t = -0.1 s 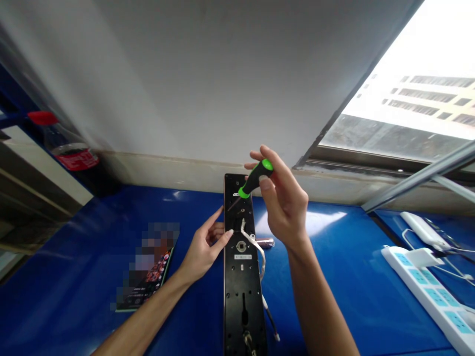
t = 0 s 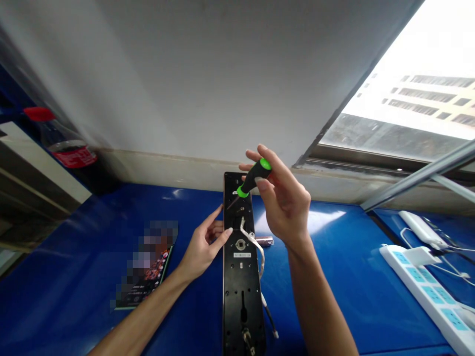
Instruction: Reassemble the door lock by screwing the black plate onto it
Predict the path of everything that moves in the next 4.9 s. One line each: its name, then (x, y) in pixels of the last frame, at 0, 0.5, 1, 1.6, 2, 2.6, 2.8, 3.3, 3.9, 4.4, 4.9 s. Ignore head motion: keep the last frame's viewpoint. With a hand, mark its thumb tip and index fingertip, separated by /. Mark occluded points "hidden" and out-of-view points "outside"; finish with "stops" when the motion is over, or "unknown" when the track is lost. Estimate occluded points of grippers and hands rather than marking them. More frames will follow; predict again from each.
green and black screwdriver: (250, 181) (247, 186) (243, 192) (261, 195) (356, 215) (338, 221) (338, 222) (338, 221) (344, 220) (343, 221) (336, 218)
left hand: (232, 229)/(224, 206) (232, 229)/(224, 206) (233, 230)/(226, 208) (233, 230)/(226, 205) (278, 241)/(286, 238) (288, 250)/(289, 247) (290, 252)/(291, 249) (290, 254)/(290, 249) (290, 247)/(287, 245) (287, 241)/(283, 244) (289, 241)/(286, 242)
right hand: (258, 184)/(258, 151) (252, 187)/(253, 159) (247, 196)/(242, 165) (260, 191)/(265, 167) (353, 210)/(360, 191) (335, 214)/(337, 205) (333, 215)/(335, 207) (336, 213)/(338, 205) (345, 211)/(345, 203) (342, 212)/(344, 204) (333, 208)/(337, 202)

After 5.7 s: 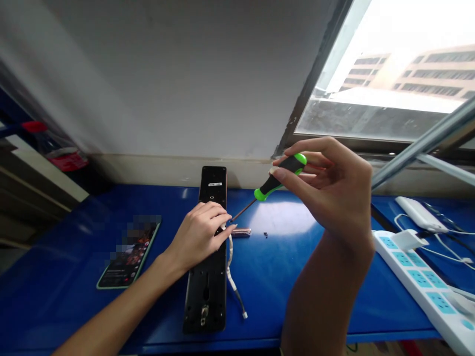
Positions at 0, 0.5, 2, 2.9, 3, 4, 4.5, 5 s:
green and black screwdriver: (270, 185) (233, 189) (225, 193) (223, 197) (221, 197) (207, 200) (206, 201) (211, 200)
left hand: (235, 226)/(233, 219) (217, 222)/(218, 225) (216, 223)/(209, 230) (223, 237)/(221, 224) (222, 237)/(221, 224) (213, 232)/(220, 221) stops
right hand: (275, 169)/(285, 156) (235, 182)/(242, 164) (231, 182)/(237, 161) (215, 196)/(219, 186) (213, 197)/(217, 189) (218, 196)/(194, 173) (219, 198)/(195, 176) (217, 199)/(202, 178)

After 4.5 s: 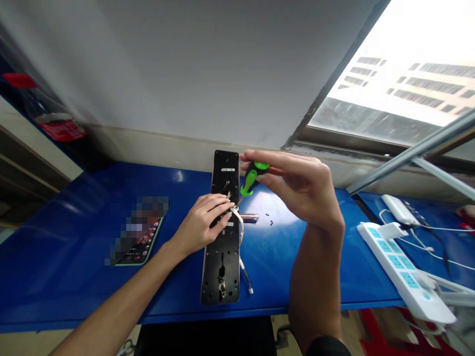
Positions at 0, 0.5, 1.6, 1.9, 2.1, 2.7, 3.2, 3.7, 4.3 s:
green and black screwdriver: (250, 182) (252, 182) (254, 176) (254, 179) (253, 174) (253, 176) (294, 174) (298, 186) (303, 185)
left hand: (229, 215)/(236, 206) (228, 215)/(236, 206) (228, 215)/(236, 206) (228, 215)/(235, 206) (228, 215)/(236, 205) (227, 215)/(236, 206) (249, 216)/(254, 210) (265, 221)/(267, 214) (267, 222)/(267, 214)
right hand: (261, 180)/(243, 155) (257, 182)/(246, 158) (252, 176)/(245, 153) (252, 180)/(246, 159) (258, 170)/(246, 146) (257, 174)/(244, 147) (296, 168)/(293, 155) (296, 180)/(296, 174) (301, 177)/(302, 172)

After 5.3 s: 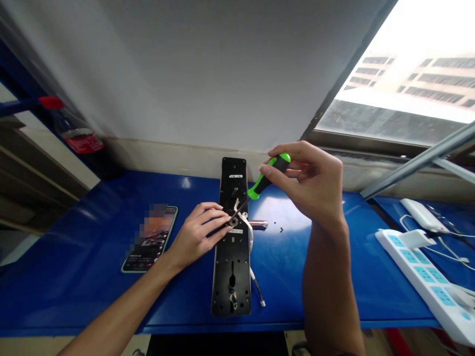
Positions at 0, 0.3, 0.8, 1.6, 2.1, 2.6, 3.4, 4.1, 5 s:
green and black screwdriver: (260, 184) (257, 184) (263, 182) (247, 195) (229, 202) (226, 206) (224, 201) (226, 206) (225, 209)
left hand: (228, 228)/(233, 221) (226, 228)/(230, 225) (223, 225)/(226, 222) (221, 217)/(222, 200) (223, 218)/(222, 198) (223, 218)/(223, 199) (227, 230)/(224, 196) (228, 230)/(225, 198) (228, 230)/(226, 199)
right hand: (263, 167)/(269, 158) (259, 169)/(267, 160) (264, 164)/(273, 155) (242, 200)/(242, 180) (239, 203)/(213, 178) (238, 203)/(207, 183) (236, 193)/(209, 172) (227, 207)/(216, 185) (229, 201)/(211, 186)

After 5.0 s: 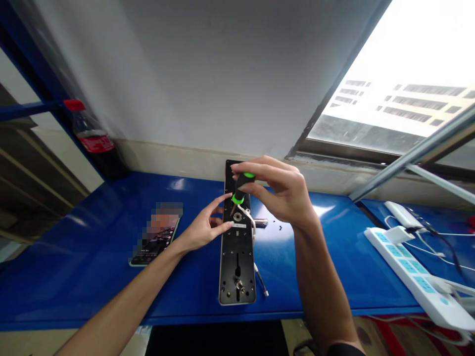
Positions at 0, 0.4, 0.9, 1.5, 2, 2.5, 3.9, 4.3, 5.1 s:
green and black screwdriver: (240, 191) (244, 189) (242, 198) (246, 209) (248, 216) (243, 206) (315, 206) (319, 221) (312, 219)
left hand: (233, 223)/(230, 196) (233, 224)/(231, 195) (234, 225)/(234, 201) (238, 234)/(237, 208) (239, 241)/(238, 214) (238, 239)/(237, 212) (239, 231)/(240, 207) (283, 235)/(285, 230) (275, 228)/(273, 219)
right hand: (243, 185)/(231, 171) (246, 182)/(234, 159) (238, 185)/(231, 164) (242, 198)/(237, 173) (246, 202)/(239, 178) (238, 194)/(234, 167) (334, 204)/(345, 191) (338, 218)/(335, 214) (327, 216)/(325, 211)

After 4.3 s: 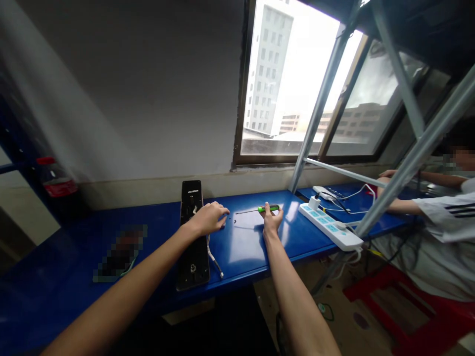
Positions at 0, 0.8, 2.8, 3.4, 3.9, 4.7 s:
green and black screwdriver: (261, 209) (256, 209) (258, 210) (255, 209) (255, 209) (240, 197)
left hand: (227, 220)/(231, 217) (229, 223)/(228, 218) (229, 224)/(227, 218) (229, 221)/(227, 217) (230, 219)/(227, 216) (215, 213)/(214, 212)
right hand: (269, 202)/(270, 200) (262, 202)/(263, 200) (265, 203)/(266, 201) (264, 202)/(263, 200) (264, 202)/(264, 200) (242, 193)/(257, 184)

